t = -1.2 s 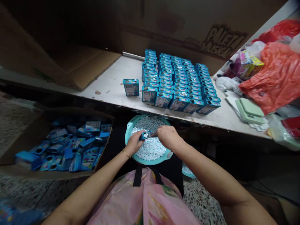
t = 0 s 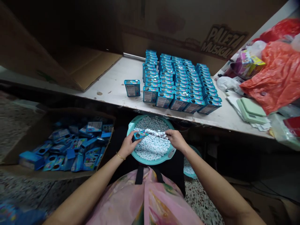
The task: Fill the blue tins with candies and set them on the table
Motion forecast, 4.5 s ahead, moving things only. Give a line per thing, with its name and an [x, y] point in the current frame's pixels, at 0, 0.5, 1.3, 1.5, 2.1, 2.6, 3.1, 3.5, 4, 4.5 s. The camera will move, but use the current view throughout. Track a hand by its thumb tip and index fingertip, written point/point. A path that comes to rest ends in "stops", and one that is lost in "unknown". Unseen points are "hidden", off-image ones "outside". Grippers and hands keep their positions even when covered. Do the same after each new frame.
metal scoop: [157, 133] [151, 134] [153, 139] [154, 137] [151, 136] [152, 138] [153, 140] [155, 133] [150, 135] [159, 130]
blue candy tin: [140, 136] [146, 136] [143, 138] [133, 134] [145, 137] [140, 140] [137, 138] [138, 135] [144, 137] [144, 136]
left hand: [140, 139]/[138, 132] [143, 140]/[144, 132] [141, 135]/[139, 131] [134, 137]/[131, 130] [144, 141]/[144, 133] [141, 141]/[138, 136] [138, 141]/[136, 134] [139, 139]/[138, 132] [144, 141]/[144, 133] [144, 140]/[141, 133]
right hand: [166, 136]/[161, 135] [160, 135]/[159, 138] [156, 141]/[151, 140] [164, 140]/[158, 140] [161, 135]/[158, 137] unknown

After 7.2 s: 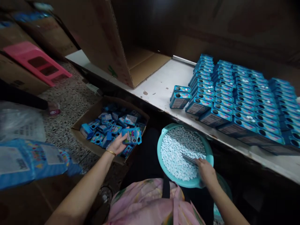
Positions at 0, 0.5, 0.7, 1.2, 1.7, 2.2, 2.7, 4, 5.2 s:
metal scoop: [190, 159] [176, 150] [182, 153] [181, 152] [191, 150] [194, 154] [190, 157] [193, 151] [191, 150]
blue candy tin: [132, 136] [152, 149] [153, 147] [154, 146] [167, 142] [179, 148] [168, 141] [175, 144] [174, 145]
left hand: [128, 134]/[130, 131] [149, 150]/[153, 143] [154, 160]/[155, 143] [156, 147]/[155, 141] [169, 148]/[167, 140] [177, 153]/[180, 144] [169, 144]/[166, 137] [174, 149]/[176, 140] [175, 150]/[176, 140]
right hand: [200, 165]/[192, 160] [182, 153]/[179, 149] [188, 157]/[183, 152] [185, 156]/[181, 152] [200, 157]/[193, 152] [207, 157]/[201, 157] [200, 161]/[195, 160] [207, 155]/[202, 157] [207, 155]/[199, 154]

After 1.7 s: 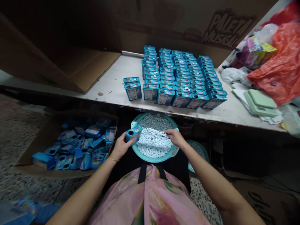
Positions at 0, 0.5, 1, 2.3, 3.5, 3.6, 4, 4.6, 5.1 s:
metal scoop: [158, 133] [155, 133] [160, 138] [152, 131] [153, 131] [152, 132] [152, 131] [151, 136] [156, 131]
blue candy tin: [134, 134] [146, 135] [136, 133] [142, 133] [141, 134] [141, 134] [142, 133] [133, 132] [140, 132]
left hand: [135, 139]/[134, 133] [146, 140]/[147, 131] [136, 135]/[135, 130] [143, 138]/[143, 130] [143, 138]/[142, 129] [143, 138]/[143, 130] [143, 138]/[143, 130] [134, 137]/[132, 130] [141, 137]/[139, 129]
right hand: [166, 135]/[161, 133] [164, 132]/[161, 134] [168, 138]/[166, 139] [161, 130]/[161, 133] [165, 130]/[160, 132] [164, 130]/[160, 133] [162, 131]/[162, 134] [155, 139]/[150, 139] [166, 130]/[159, 131]

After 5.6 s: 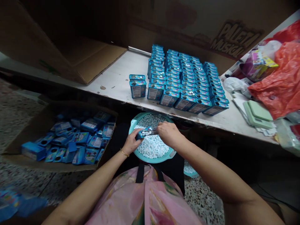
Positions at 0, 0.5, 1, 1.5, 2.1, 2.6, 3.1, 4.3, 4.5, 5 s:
metal scoop: [151, 132] [163, 130] [166, 134] [161, 140] [161, 143] [166, 144] hidden [157, 132] [158, 131] [151, 137]
blue candy tin: [144, 133] [141, 135] [134, 113] [136, 88] stops
blue candy tin: [108, 130] [108, 130] hidden hidden [110, 133] [104, 136] [117, 148] [145, 133] [145, 133] [134, 130]
left hand: [142, 138]/[143, 130] [137, 140]/[141, 132] [132, 118]/[131, 111] [135, 92]/[128, 82] [109, 134]/[102, 129] [101, 135]/[96, 130] [119, 158]/[119, 143] [147, 139]/[148, 130] [145, 137]/[147, 129] [137, 133]/[134, 126]
right hand: [161, 131]/[159, 134] [177, 133]/[170, 131] [177, 136]/[171, 135] [172, 141]/[167, 140] [168, 145]/[167, 146] [176, 145]/[170, 143] unknown

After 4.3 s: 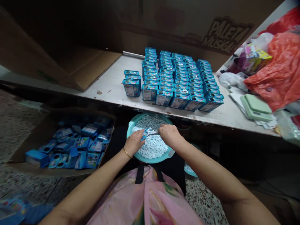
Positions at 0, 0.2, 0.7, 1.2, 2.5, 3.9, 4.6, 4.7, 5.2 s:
metal scoop: [153, 132] [154, 131] [150, 138] [155, 132] [151, 139] [153, 131] [150, 138] [149, 139] [152, 130]
blue candy tin: [143, 134] [143, 134] [132, 131] [137, 131] [129, 131] [139, 133] [130, 132] [129, 132] [138, 134]
left hand: [145, 139]/[145, 131] [143, 138]/[144, 130] [134, 134]/[131, 128] [137, 135]/[137, 127] [132, 134]/[129, 127] [140, 137]/[141, 129] [132, 135]/[130, 128] [132, 135]/[129, 128] [139, 138]/[140, 129]
right hand: [162, 132]/[161, 135] [165, 132]/[164, 134] [153, 140]/[148, 139] [165, 134]/[159, 134] [153, 140]/[148, 139] [161, 131]/[160, 134] unknown

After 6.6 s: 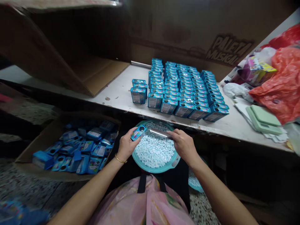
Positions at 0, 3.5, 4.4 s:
metal scoop: [160, 133] [153, 148] [158, 139]
blue candy tin: [139, 133] [138, 93] [138, 93]
blue candy tin: hidden [118, 155] [148, 140]
left hand: [140, 136]/[137, 128] [117, 166]/[122, 147] [148, 145]/[148, 136]
right hand: [174, 138]/[167, 132] [154, 148]/[151, 148] [169, 141]/[165, 142]

